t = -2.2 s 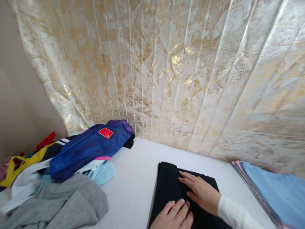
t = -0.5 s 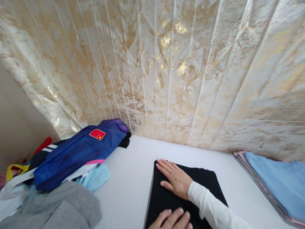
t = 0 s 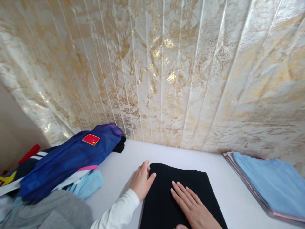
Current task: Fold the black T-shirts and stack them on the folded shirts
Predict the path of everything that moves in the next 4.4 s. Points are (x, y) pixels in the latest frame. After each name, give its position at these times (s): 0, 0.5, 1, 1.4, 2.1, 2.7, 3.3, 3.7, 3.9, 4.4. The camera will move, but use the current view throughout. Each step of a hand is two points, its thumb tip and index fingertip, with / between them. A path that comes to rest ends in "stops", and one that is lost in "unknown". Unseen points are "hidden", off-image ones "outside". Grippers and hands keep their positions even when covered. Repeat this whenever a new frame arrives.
left hand: (151, 174)/(150, 163) (153, 166)/(157, 160) (175, 203)/(175, 178) outside/(214, 221) outside/(213, 223) (152, 163)/(153, 164) (171, 205)/(173, 181) (176, 214)/(170, 183) (165, 201)/(166, 179) (168, 224)/(169, 196)
right hand: (178, 226)/(172, 189) (187, 210)/(179, 182) (199, 180)/(196, 166) (205, 173)/(203, 170) (201, 170)/(200, 168) (198, 167)/(199, 170) (197, 174)/(192, 166) (185, 187)/(186, 170) (180, 194)/(181, 175) (176, 221)/(173, 193)

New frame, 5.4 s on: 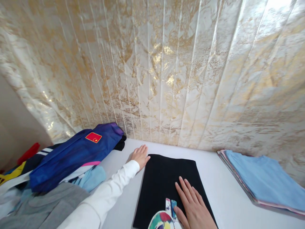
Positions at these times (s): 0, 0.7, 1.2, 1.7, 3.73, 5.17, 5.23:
black T-shirt with colorful print: (171, 191) (171, 191) (172, 188) (195, 192) (169, 187) (166, 184) (167, 183)
left hand: (150, 157)/(151, 149) (168, 180)/(162, 162) unknown
right hand: (175, 206)/(175, 184) (186, 171)/(185, 160) (191, 163)/(194, 163) (209, 157)/(207, 154) (189, 164)/(185, 160) (177, 189)/(178, 171) (177, 186)/(178, 169)

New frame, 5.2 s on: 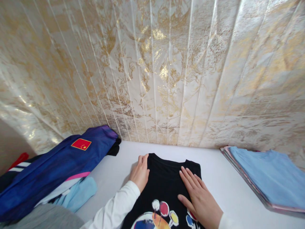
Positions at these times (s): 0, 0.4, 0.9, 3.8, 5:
black T-shirt with colorful print: (167, 193) (166, 194) (166, 195) (169, 203) (169, 203)
left hand: (146, 168)/(149, 154) (142, 168)/(145, 164) (141, 173)/(142, 169) outside/(194, 223) (160, 226)/(159, 196)
right hand: (179, 195)/(180, 174) (171, 162)/(167, 160) (166, 161)/(162, 160) (207, 204)/(206, 196) (177, 194)/(176, 174)

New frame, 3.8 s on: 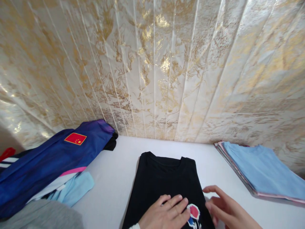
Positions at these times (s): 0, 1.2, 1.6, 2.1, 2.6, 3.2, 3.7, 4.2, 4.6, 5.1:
left hand: (185, 222)/(190, 211) (158, 215)/(157, 188) (154, 218)/(156, 198) (154, 221)/(154, 192) (155, 226)/(155, 195) (150, 218)/(152, 191) (142, 153)/(142, 156) (142, 150)/(144, 148) (139, 154)/(143, 147) (155, 208)/(155, 181)
right hand: (202, 194)/(201, 187) (174, 186)/(173, 168) (160, 166)/(153, 158) (141, 155)/(139, 154) (143, 154)/(141, 153) (143, 152)/(141, 152) (144, 153)/(142, 150) (147, 155)/(142, 149) (147, 157)/(142, 151) (146, 156)/(143, 154)

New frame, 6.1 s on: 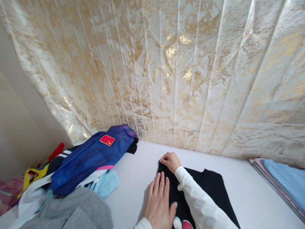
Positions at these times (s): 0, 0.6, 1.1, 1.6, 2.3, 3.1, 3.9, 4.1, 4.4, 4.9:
black T-shirt with colorful print: (185, 205) (185, 206) (185, 206) (191, 204) (191, 204) (187, 202) (189, 203) (190, 203) (191, 204) (191, 206)
left hand: (173, 205)/(169, 179) (173, 205)/(169, 179) (177, 205)/(168, 180) (173, 187)/(166, 168) (187, 196)/(180, 172) outside/(232, 226) outside (238, 227)/(242, 227) (225, 212)/(223, 192) (226, 214)/(221, 189)
right hand: (161, 161)/(161, 163) (159, 159)/(163, 161) (160, 161)/(160, 162) (182, 165)/(177, 161) (215, 177)/(208, 169) (222, 176)/(224, 182) (217, 171)/(225, 185) (225, 183)/(228, 197) (235, 214)/(235, 220) (240, 224)/(240, 224)

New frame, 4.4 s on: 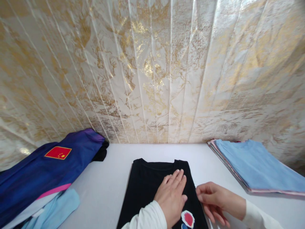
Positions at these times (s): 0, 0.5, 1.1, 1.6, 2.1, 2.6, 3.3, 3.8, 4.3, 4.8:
left hand: (188, 197)/(188, 177) (189, 198)/(186, 175) (191, 198)/(187, 174) (193, 201)/(186, 173) (192, 200)/(187, 174) (191, 199)/(185, 173) (191, 199)/(193, 183) (197, 208)/(196, 185) outside/(148, 203) outside/(151, 200)
right hand: (195, 195)/(196, 199) (200, 202)/(200, 201) (187, 181)/(192, 186) (186, 180)/(191, 185) (185, 183)/(189, 186) (190, 181)/(196, 185) (202, 216)/(208, 222) unknown

